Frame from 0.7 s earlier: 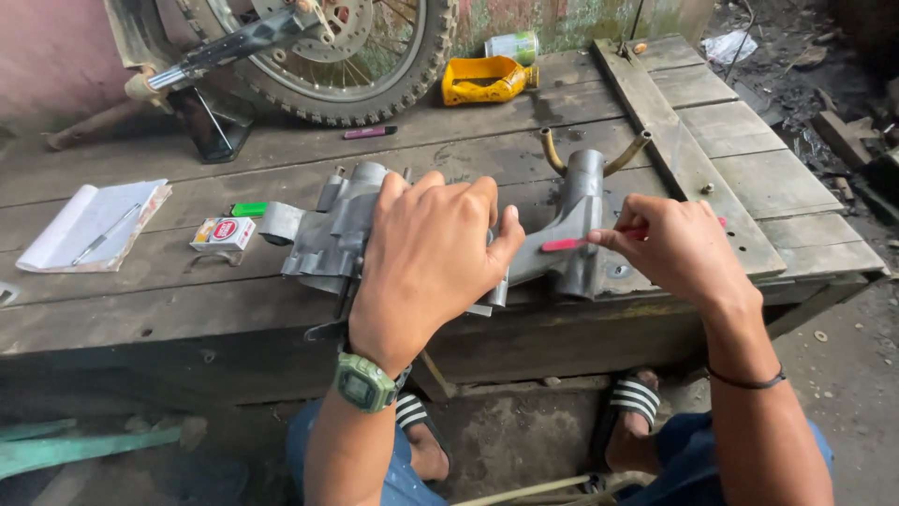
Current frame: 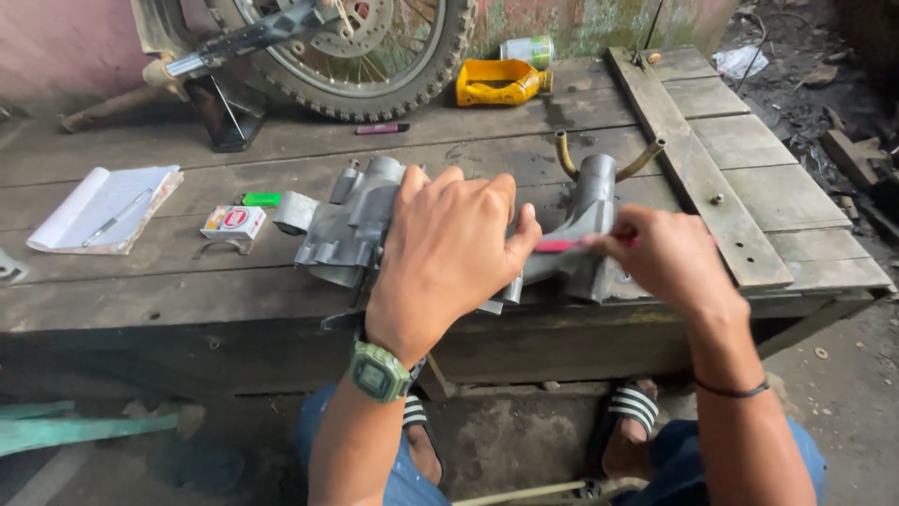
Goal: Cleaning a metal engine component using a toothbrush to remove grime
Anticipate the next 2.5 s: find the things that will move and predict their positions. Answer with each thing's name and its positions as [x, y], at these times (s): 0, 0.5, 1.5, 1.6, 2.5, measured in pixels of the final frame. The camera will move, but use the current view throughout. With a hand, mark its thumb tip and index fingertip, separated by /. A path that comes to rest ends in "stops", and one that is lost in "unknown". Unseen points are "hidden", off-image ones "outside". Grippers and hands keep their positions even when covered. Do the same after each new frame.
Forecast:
pink-red toothbrush: [624, 238] [649, 233] [640, 230] [648, 230] [616, 245]
right hand: [582, 245]/[621, 250] [605, 236]/[661, 246] [602, 232]/[654, 243] [608, 233]/[654, 241] [570, 252]/[601, 244]

